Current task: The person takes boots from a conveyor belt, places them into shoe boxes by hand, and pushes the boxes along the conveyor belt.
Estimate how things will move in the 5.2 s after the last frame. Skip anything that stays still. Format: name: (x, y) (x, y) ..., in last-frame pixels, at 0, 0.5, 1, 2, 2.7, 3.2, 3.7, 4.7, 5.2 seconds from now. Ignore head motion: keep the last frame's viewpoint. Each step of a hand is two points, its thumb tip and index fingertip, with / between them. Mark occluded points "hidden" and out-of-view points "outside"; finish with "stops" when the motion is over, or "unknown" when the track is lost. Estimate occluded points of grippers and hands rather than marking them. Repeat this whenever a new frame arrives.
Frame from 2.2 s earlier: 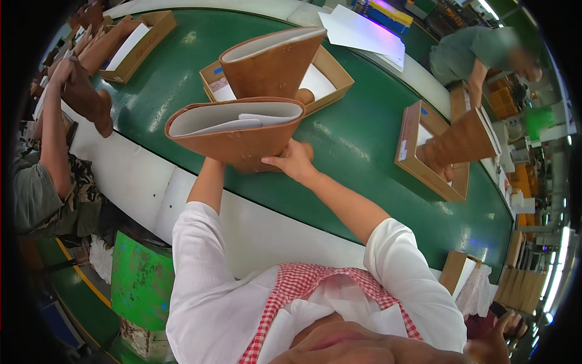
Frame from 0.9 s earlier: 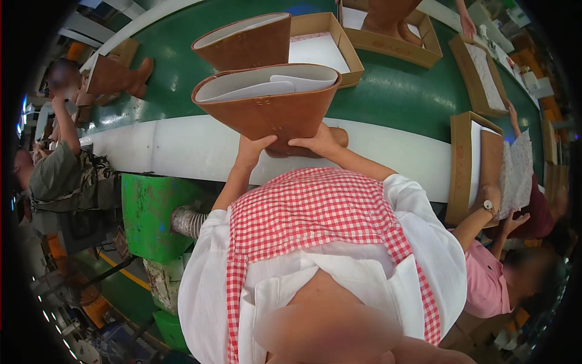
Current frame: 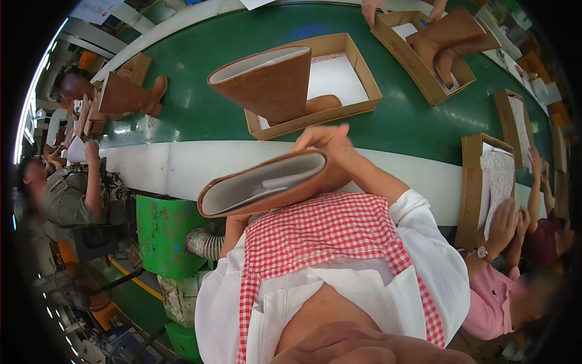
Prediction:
tall brown boot: (277, 187) (272, 166) (272, 166) (272, 166) (272, 166) (265, 155) (249, 152) (240, 99) (298, 58)
tall brown boot: (271, 89) (269, 84) (241, 56) (268, 78) (263, 50) (279, 35) (374, 43) stops
left hand: (267, 183)/(264, 161) (255, 144)/(244, 125) (255, 100)/(243, 81) (230, 94)/(220, 79) (235, 72)/(222, 50) (263, 41)/(255, 29) (248, 84)/(243, 76) (223, 130)/(208, 110) (265, 125)/(256, 108)
right hand: (333, 130)/(298, 146) (290, 103)/(291, 88) (265, 102)/(286, 47) (285, 78)/(287, 54) (293, 83)/(302, 63) (295, 177)/(280, 143) (285, 178)/(277, 148) (270, 131)/(279, 94) (326, 57)/(328, 39)

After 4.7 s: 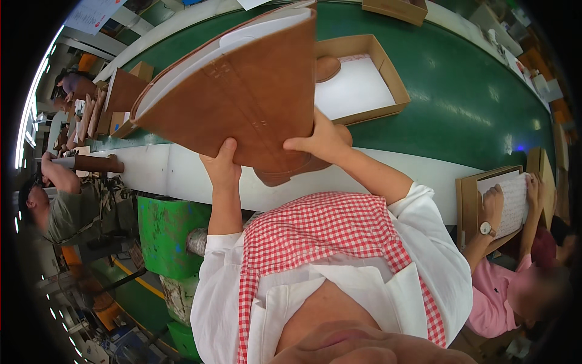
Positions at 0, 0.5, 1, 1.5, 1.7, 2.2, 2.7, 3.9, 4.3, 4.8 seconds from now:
tall brown boot: (255, 109) (310, 60) (441, 79) stops
open cardboard shoe box: (350, 84) (350, 84) (350, 84) (335, 98) (363, 90) (412, 83) stops
tall brown boot: (125, 93) (125, 93) (125, 93) (125, 93) (125, 93) (125, 93) (125, 93) (174, 105) (213, 108) (208, 104)
open cardboard shoe box: (125, 114) (125, 114) (125, 114) (125, 114) (125, 114) (125, 114) (152, 105) (188, 86) (231, 76) (263, 87)
left hand: (233, 138)/(215, 116) (275, 129)/(264, 111) (275, 176)/(275, 168) (277, 177)/(277, 168) (278, 176)/(278, 168) (280, 175)/(278, 164) (158, 123)/(152, 133) (206, 131)/(196, 120) (246, 131)/(238, 116) (256, 141)/(249, 115)
right hand: (283, 138)/(291, 98) (339, 59)/(340, 40) (318, 124)/(327, 128) (299, 107)/(304, 105) (328, 95)/(332, 94) (370, 114)/(374, 107) (327, 144)/(323, 135) (228, 108)/(228, 91) (274, 122)/(281, 100) (273, 118)/(281, 101)

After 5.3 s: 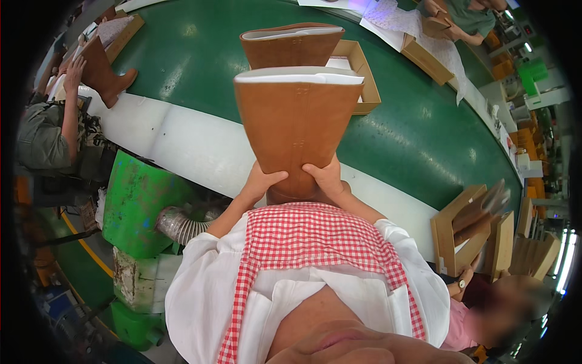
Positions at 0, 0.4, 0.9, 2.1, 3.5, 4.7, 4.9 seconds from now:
tall brown boot: (297, 132) (299, 155) (268, 187) (266, 185) (266, 185) (347, 43) (333, 51)
tall brown boot: (291, 50) (291, 50) (291, 50) (293, 64) (328, 76) hidden hidden
left hand: (286, 169)/(281, 150) (271, 167)/(260, 141) (230, 184)/(248, 168) (286, 97)/(279, 80) (300, 97)/(292, 70) (296, 48)/(293, 40) (292, 59)/(289, 50)
right hand: (301, 166)/(317, 138) (314, 164)/(327, 128) (342, 126)/(313, 127) (299, 120)/(321, 81) (379, 68)/(366, 66) (393, 68)/(390, 46) (364, 61)/(359, 42)

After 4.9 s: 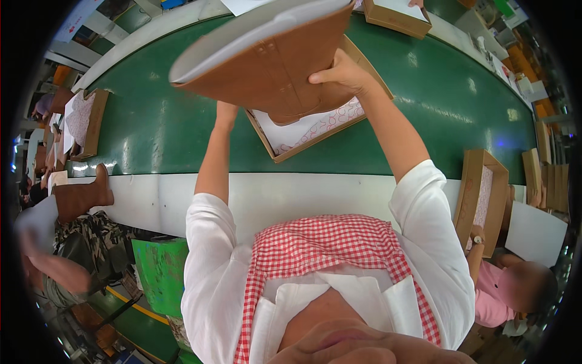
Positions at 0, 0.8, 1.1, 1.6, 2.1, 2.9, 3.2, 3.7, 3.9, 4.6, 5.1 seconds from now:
tall brown boot: (277, 68) (351, 26) stops
open cardboard shoe box: (314, 114) (326, 97) (327, 92) (347, 57) (367, 66) stops
left hand: (242, 91)/(235, 81) (217, 204)/(207, 198) (216, 205)/(206, 198) (221, 203)/(211, 197) (222, 198)/(213, 193) (221, 197)/(210, 190) (221, 206)/(210, 200) (219, 207)/(208, 200) (220, 209)/(209, 202) stops
right hand: (310, 79)/(298, 50) (282, 166)/(276, 161) (288, 145)/(283, 140) (304, 92)/(300, 84) (272, 329)/(232, 356) unknown

